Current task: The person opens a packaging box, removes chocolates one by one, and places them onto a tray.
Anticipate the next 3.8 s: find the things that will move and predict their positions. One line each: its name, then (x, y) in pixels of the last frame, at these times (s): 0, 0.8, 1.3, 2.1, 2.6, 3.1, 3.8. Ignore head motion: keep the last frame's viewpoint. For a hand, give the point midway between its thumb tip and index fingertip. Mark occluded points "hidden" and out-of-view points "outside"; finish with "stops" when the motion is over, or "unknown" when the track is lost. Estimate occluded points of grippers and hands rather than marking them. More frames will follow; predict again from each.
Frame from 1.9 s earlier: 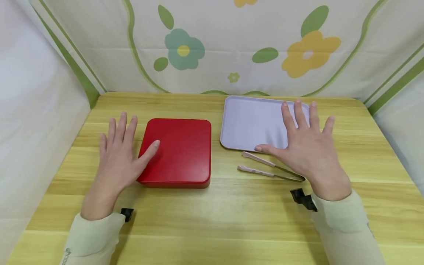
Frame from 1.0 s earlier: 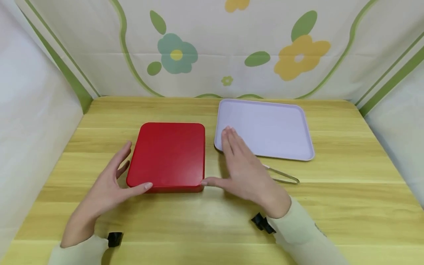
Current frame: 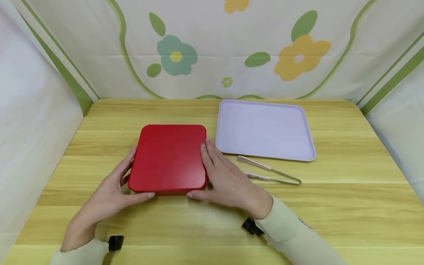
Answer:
red tin lid: (169, 158) (169, 157) (169, 157) (168, 156) (168, 151) (169, 139) (170, 115)
left hand: (144, 170) (142, 169) (141, 169) (140, 168) (138, 160) (136, 143) (133, 119)

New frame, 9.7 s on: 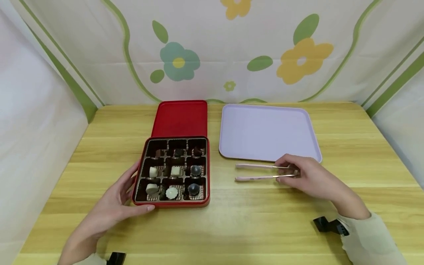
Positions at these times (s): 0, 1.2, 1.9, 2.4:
pink-tipped metal tongs: (270, 172) (246, 147) (219, 142) (209, 146)
right hand: (276, 176) (252, 152) (221, 145) (214, 147)

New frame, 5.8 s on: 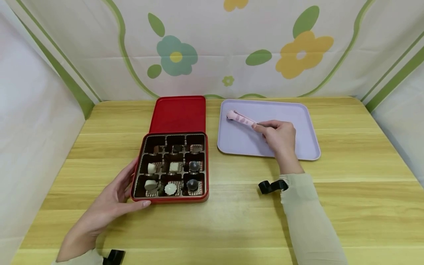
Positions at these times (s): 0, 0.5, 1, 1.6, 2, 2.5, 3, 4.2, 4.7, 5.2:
pink-tipped metal tongs: (253, 124) (257, 124) (259, 123) (254, 120) (251, 118) (254, 115) (251, 114) (225, 147) (219, 150) (212, 153)
right hand: (256, 125) (259, 124) (262, 123) (257, 120) (254, 118) (256, 115) (253, 114) (228, 150) (221, 153) (214, 156)

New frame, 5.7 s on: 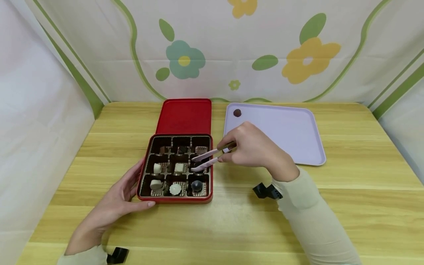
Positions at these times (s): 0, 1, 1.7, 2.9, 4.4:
pink-tipped metal tongs: (217, 155) (225, 153) (231, 149) (262, 125) (261, 127)
dark domed chocolate: (197, 166) (198, 161) (201, 156) (236, 121) (235, 121)
right hand: (219, 158) (227, 155) (234, 149) (265, 125) (263, 127)

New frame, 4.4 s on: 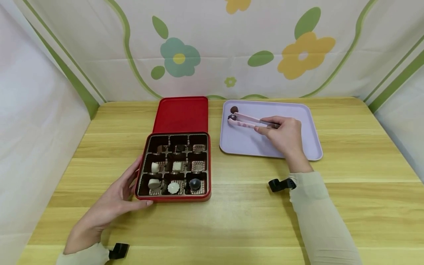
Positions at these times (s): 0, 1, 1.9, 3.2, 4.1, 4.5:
pink-tipped metal tongs: (258, 124) (258, 125) (258, 122) (217, 165) (216, 167) (210, 171)
right hand: (260, 124) (260, 126) (261, 122) (221, 168) (219, 169) (215, 171)

